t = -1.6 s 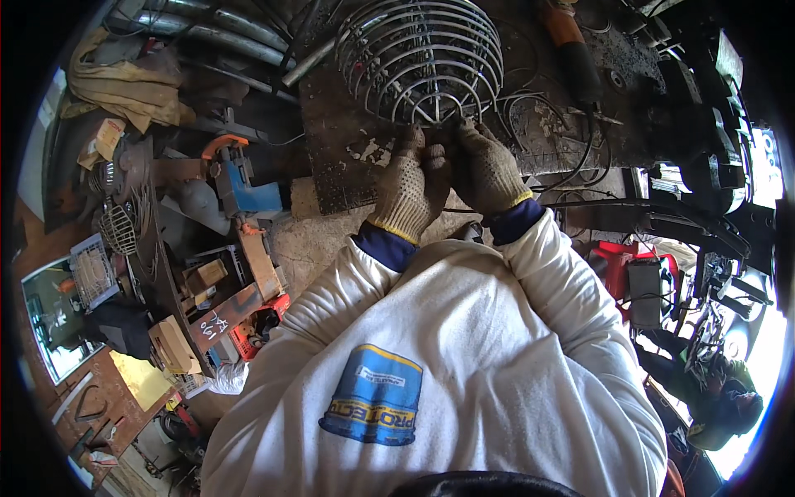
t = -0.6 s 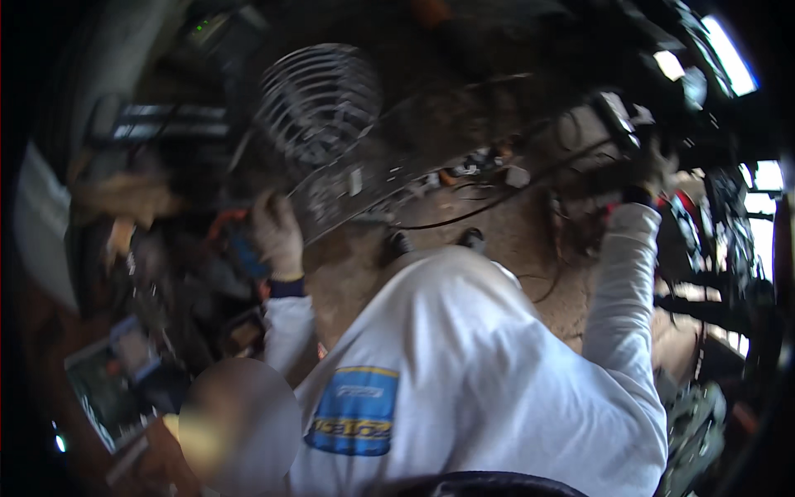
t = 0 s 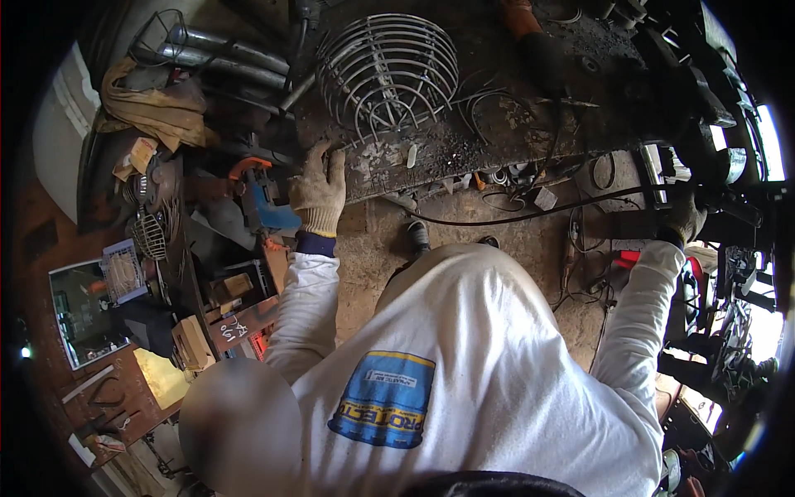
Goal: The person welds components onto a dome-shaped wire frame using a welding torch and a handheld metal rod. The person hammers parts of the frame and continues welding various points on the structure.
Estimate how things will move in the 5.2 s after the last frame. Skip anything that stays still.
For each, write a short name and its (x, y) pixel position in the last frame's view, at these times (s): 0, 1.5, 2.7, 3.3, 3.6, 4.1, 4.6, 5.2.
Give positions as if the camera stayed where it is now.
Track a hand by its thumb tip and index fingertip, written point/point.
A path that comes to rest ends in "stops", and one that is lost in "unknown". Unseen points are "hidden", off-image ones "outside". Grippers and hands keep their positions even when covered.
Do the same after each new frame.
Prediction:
welding electrode holder with cable: (708, 194) (736, 213) (507, 159) (467, 152) (462, 149) (453, 151) stops
left hand: (340, 153)/(324, 143) (349, 168)/(338, 152) (318, 154)/(295, 147) (316, 157)/(297, 149) stops
right hand: (693, 177)/(695, 186) (722, 191)/(722, 205) (506, 194)/(491, 180) (476, 189)/(463, 180) (474, 186)/(460, 178) (468, 187)/(457, 182) (472, 184)/(455, 177) (468, 188)/(462, 179)

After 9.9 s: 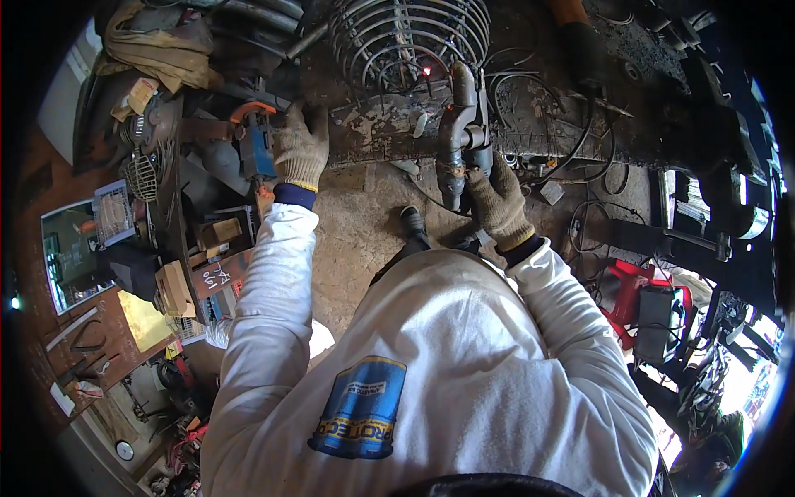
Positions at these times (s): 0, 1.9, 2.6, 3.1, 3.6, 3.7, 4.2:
welding electrode holder with cable: (460, 134) (434, 228) (590, 336) (571, 339) (622, 349) (659, 357) (724, 269)
left hand: (322, 111)/(301, 101) (346, 117)/(322, 91) (342, 119)/(329, 92) (336, 125)/(322, 95) (331, 128)/(323, 96) (329, 126)/(324, 97) (309, 130)/(305, 102)
right hand: (470, 170)/(466, 162) (432, 260)/(442, 245) (569, 352)/(575, 333) (549, 342)/(544, 323) (600, 357)/(592, 343) (640, 354)/(638, 346) (745, 268)/(747, 272)

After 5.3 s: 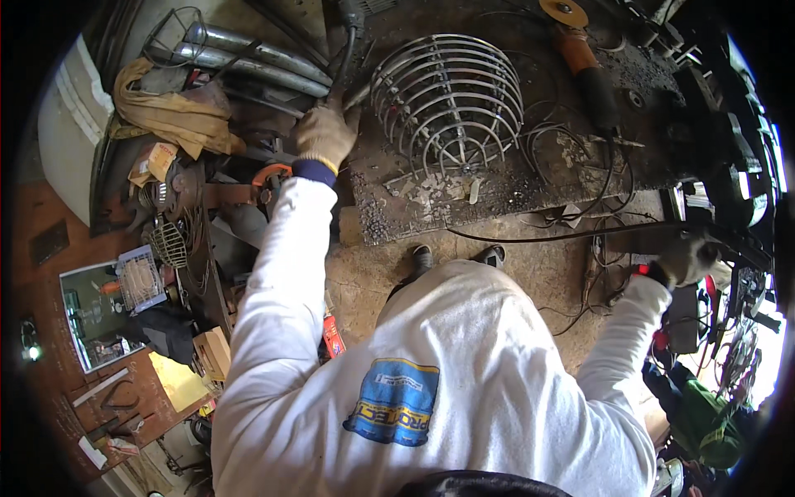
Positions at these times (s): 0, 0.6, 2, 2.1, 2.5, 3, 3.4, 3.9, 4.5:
dome-shaped wire frame: (446, 102) (446, 102) (465, 120) (466, 119) (462, 114) (461, 114) (464, 114) (465, 114) (457, 109)
welding electrode holder with cable: (723, 246) (696, 229) hidden hidden hidden hidden hidden hidden hidden
metal-handled hammer: (360, 94) (361, 33) (481, 219) (496, 231) (492, 225) (490, 237) (476, 218) (482, 233) (460, 206)
left hand: (355, 110)/(339, 93) (351, 68)/(328, 72) (467, 33)/(467, 32) (467, 33)/(468, 33) (463, 31)/(464, 29) (459, 29)/(464, 29) (463, 29)/(465, 28) stops
right hand: (703, 230)/(706, 235) (565, 214)/(586, 191) (483, 217)/(487, 203) (493, 227)/(499, 205) (494, 225)/(494, 203) (508, 240)/(509, 213) (482, 211)/(481, 196) (490, 228)/(487, 213) (490, 187)/(490, 179)

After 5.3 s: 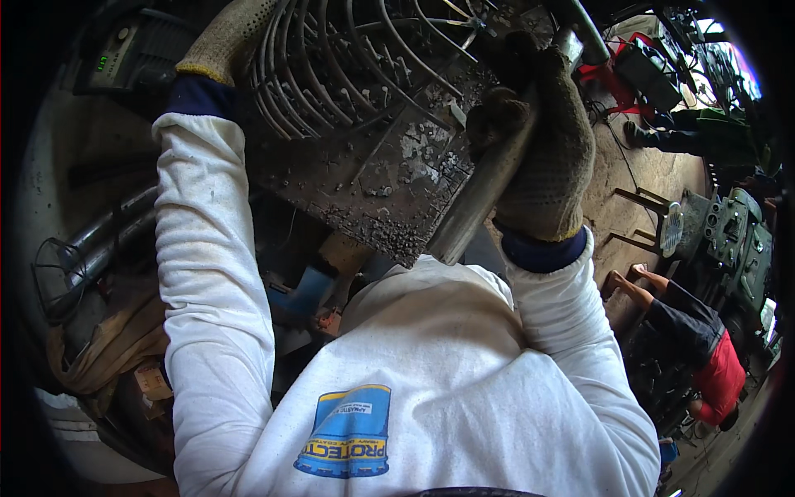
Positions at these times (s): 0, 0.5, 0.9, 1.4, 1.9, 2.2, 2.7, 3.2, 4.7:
dome-shaped wire frame: (354, 60) (361, 56) (361, 57) (367, 53) (376, 53) (386, 54) (360, 49) stops
metal-handled hammer: (522, 130) (515, 121) (533, 152) (517, 153) (495, 133) (534, 130) (532, 106) (517, 55) (524, 77)
left hand: outside outside outside outside outside outside (273, 24)/(247, 17) (380, 175)/(371, 152) (258, 299)/(261, 279)
right hand: (553, 88)/(519, 57) (539, 81)/(505, 64) (524, 153)/(517, 133) (490, 177)/(501, 139) (464, 159)/(486, 122) (510, 128)/(515, 108) (517, 103)/(535, 74) (510, 54)/(530, 44) (461, 182)/(465, 128)

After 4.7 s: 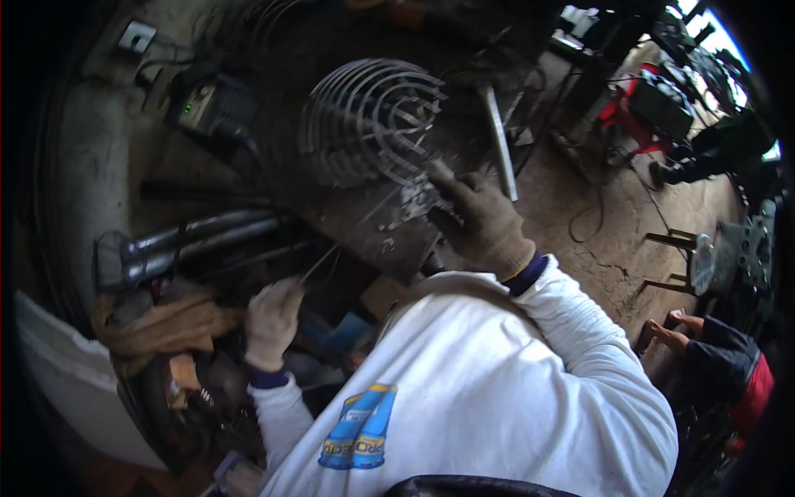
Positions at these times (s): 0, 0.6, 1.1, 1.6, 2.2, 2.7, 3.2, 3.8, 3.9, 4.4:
welding electrode holder with cable: hidden (621, 12) (582, 30) (663, 32) (661, 235) (536, 255) (435, 224) (428, 202) (435, 201) (428, 195)
thin metal rod: (320, 261) (277, 221) (281, 247) (305, 194) (300, 139) (312, 123) (304, 124) (301, 123) (319, 116) (308, 119)
left hand: (292, 305)/(296, 289) (241, 317)/(248, 310) (265, 347)/(270, 336) (220, 312)/(217, 295) (219, 147)/(234, 125) (239, 114)/(250, 104) (240, 126)/(242, 116) (241, 124)/(255, 101) (238, 126)/(254, 98) (239, 125)/(247, 103)
right hand: (438, 218)/(435, 177) (598, 22)/(613, 38) (580, 16)/(589, 24) (643, 31)/(644, 30) (636, 272)/(640, 242) (500, 290)/(515, 254) (428, 275)/(449, 230) (429, 250)/(453, 213) (430, 251)/(453, 213) (431, 240)/(442, 208)

